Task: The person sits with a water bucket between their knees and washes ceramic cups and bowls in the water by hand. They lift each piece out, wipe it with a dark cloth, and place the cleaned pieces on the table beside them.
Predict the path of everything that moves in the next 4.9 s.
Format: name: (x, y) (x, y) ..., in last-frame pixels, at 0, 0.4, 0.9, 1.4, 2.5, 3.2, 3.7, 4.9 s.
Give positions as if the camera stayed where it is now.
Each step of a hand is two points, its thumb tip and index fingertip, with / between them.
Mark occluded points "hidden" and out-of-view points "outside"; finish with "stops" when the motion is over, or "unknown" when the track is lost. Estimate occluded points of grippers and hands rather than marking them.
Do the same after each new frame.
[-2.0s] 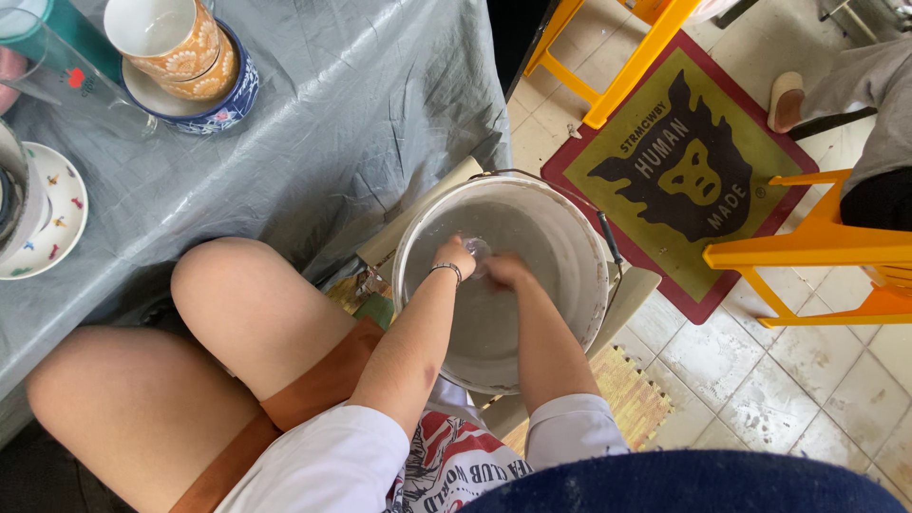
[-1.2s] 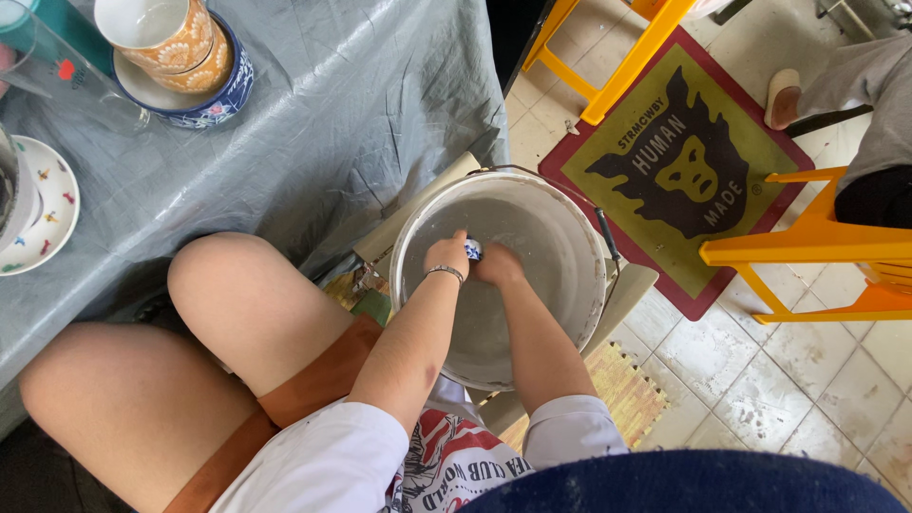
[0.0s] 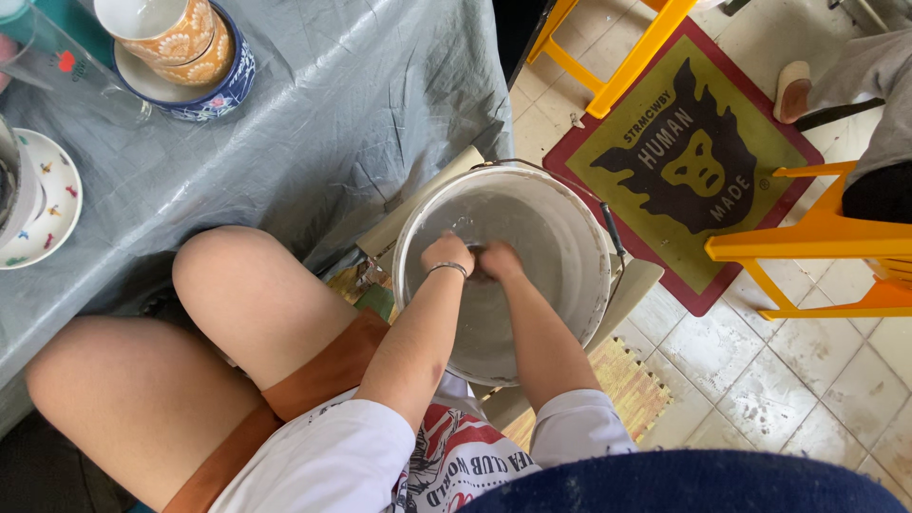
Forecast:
small blue and white ceramic cup: (475, 256) hidden hidden hidden (469, 248) (472, 240) (488, 223) hidden
left hand: (466, 250)/(447, 242) (464, 246)/(464, 249) (465, 239)/(464, 242) (460, 240)/(460, 239) (457, 257)/(441, 242) (454, 238)/(449, 229) (477, 263)/(464, 253) (465, 273)/(466, 269)
right hand: (472, 253)/(477, 256) (465, 241)/(470, 229) (469, 243)/(474, 243) (464, 250)/(472, 240) (463, 251)/(471, 260) (468, 249)/(472, 227) (490, 238)/(499, 204) (500, 256)/(506, 243)

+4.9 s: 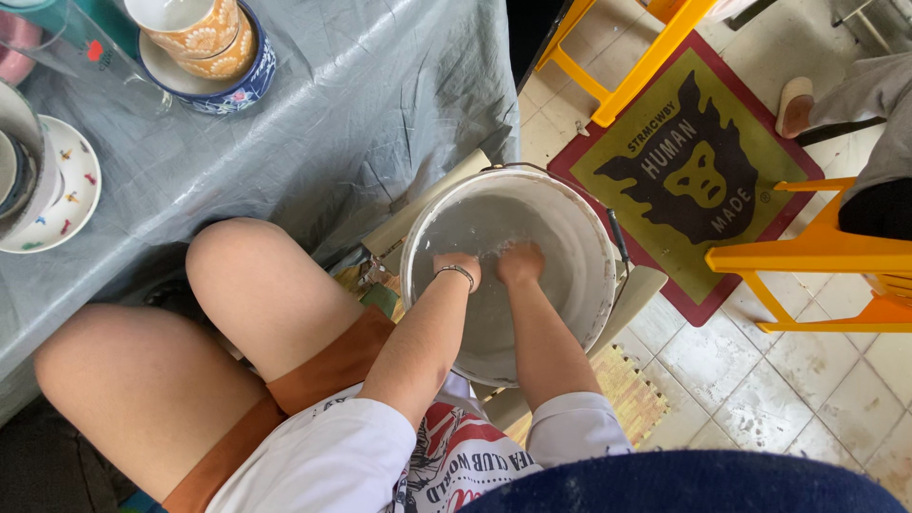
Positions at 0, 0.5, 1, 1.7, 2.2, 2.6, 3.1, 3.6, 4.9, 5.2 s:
small blue and white ceramic cup: hidden (487, 240) (493, 233) (500, 222) (495, 230) (491, 237) (496, 236) (499, 236) (491, 235) (499, 229)
left hand: (467, 275)/(468, 271) (470, 278)/(467, 273) (471, 270)/(469, 261) (468, 279)/(466, 270) (467, 279)/(467, 271) (470, 272)/(464, 268) (467, 263)/(469, 257) (502, 262)/(481, 259) (471, 283)/(468, 277) (475, 275)/(472, 270)
right hand: (503, 260)/(509, 246) (488, 250)/(485, 214) (500, 258)/(505, 240) (490, 236)/(504, 201) (496, 247)/(508, 240) (487, 245)/(487, 210) (478, 265)/(487, 251) (512, 240)/(508, 213) (488, 241)/(491, 206) (493, 237)/(502, 205)

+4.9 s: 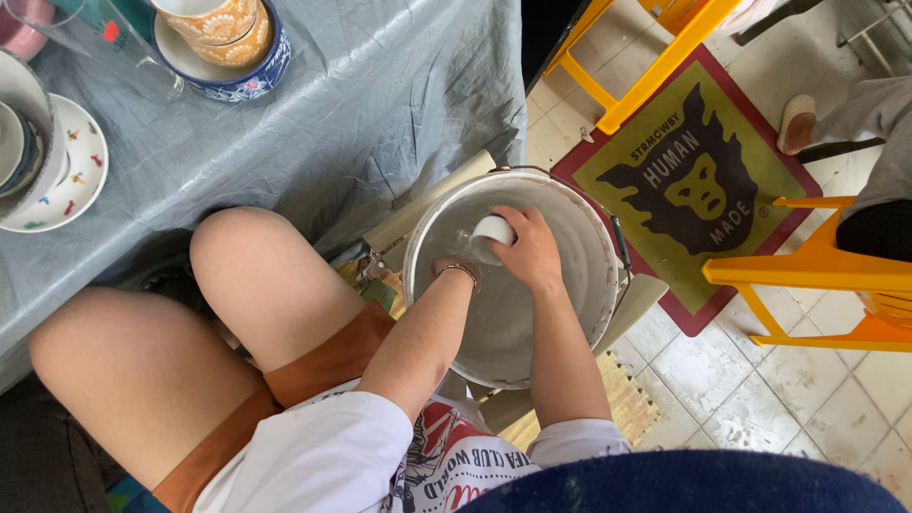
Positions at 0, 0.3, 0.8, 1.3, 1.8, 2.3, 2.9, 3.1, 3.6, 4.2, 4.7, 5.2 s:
small blue and white ceramic cup: (493, 237) (502, 231) (497, 232) (492, 232) (487, 247) (483, 259) (475, 255) (476, 243) (479, 248) (490, 257) (487, 235) (489, 253)
left hand: (470, 283)/(467, 277) (474, 276)/(471, 271) (461, 291)/(457, 282) (484, 271)/(472, 252) (478, 270)/(471, 254) (472, 232)/(470, 244) (472, 229)/(447, 231) (465, 231)/(447, 230) (466, 232)/(463, 227) (491, 214)/(471, 231) (497, 229)/(490, 237) (494, 264)/(486, 253)
right hand: (490, 242)/(495, 208) (495, 239)/(505, 207) (487, 254)/(494, 244) (501, 245)/(495, 212) (493, 263)/(503, 266) (479, 263)/(479, 266) (477, 251)/(483, 248) (487, 225)/(495, 212) (483, 218)/(478, 225) (496, 216)/(482, 221) (496, 206)/(490, 213) (483, 226)/(468, 247)

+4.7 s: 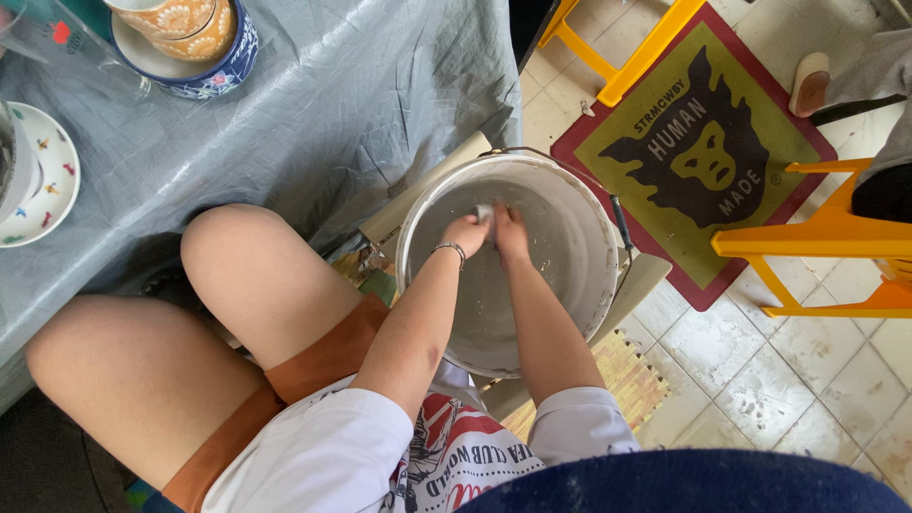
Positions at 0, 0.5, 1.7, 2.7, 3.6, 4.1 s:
small blue and white ceramic cup: (486, 219) (489, 238) hidden (494, 247) (482, 236) (476, 229)
left hand: (495, 213)/(489, 222) (494, 249)/(486, 238) (476, 257)/(479, 253) (504, 217)/(481, 226) (488, 217)/(465, 216) (467, 232)/(445, 220)
right hand: (493, 190)/(488, 197) (481, 211)/(466, 233) (496, 238)/(513, 222) (493, 229)/(494, 232) (476, 242)/(481, 259) (474, 224)/(472, 222)

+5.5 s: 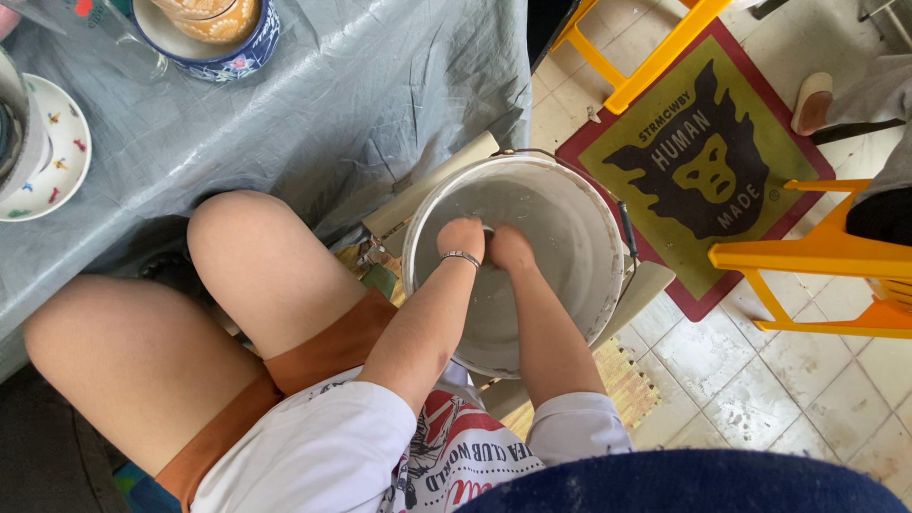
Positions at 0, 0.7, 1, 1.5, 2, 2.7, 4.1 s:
small blue and white ceramic cup: (487, 238) (486, 222) (487, 223) hidden hidden (483, 239) (493, 205)
left hand: (472, 224)/(474, 227) (470, 238)/(458, 222) (474, 222)/(466, 213) (463, 239)/(458, 215) (466, 236)/(460, 221) (472, 231)/(462, 228) (490, 299)/(484, 295)
right hand: (485, 238)/(487, 238) (489, 231)/(492, 224) (488, 216)/(487, 214) (469, 232)/(474, 230) (477, 235)/(477, 232) (485, 222)/(487, 220) (484, 219)/(497, 176)

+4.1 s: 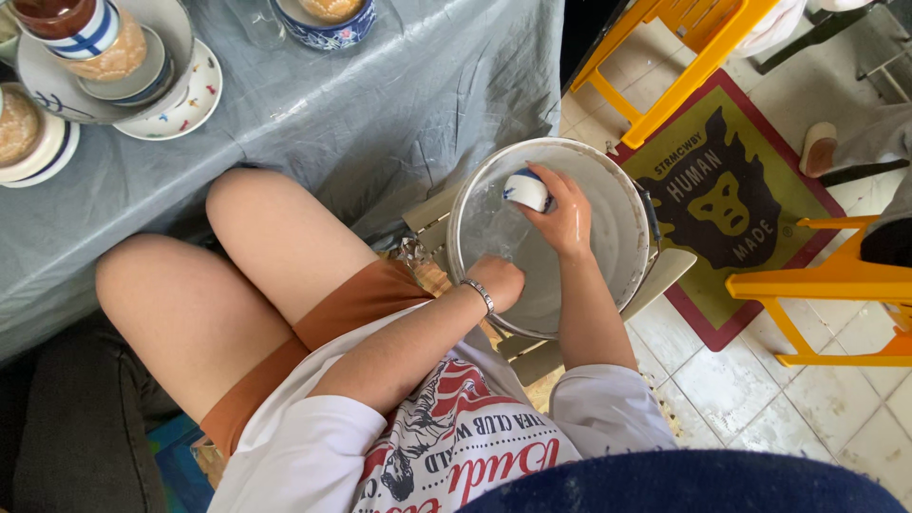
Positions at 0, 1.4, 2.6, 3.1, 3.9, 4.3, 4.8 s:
small blue and white ceramic cup: (527, 191) (537, 206) hidden hidden hidden (506, 210) (509, 208)
right hand: (518, 206)/(533, 164) (536, 220)/(537, 198) (490, 265)/(482, 253) (541, 263)/(548, 255) (526, 270)/(525, 261) (512, 224)/(509, 194) (512, 281)/(507, 276)

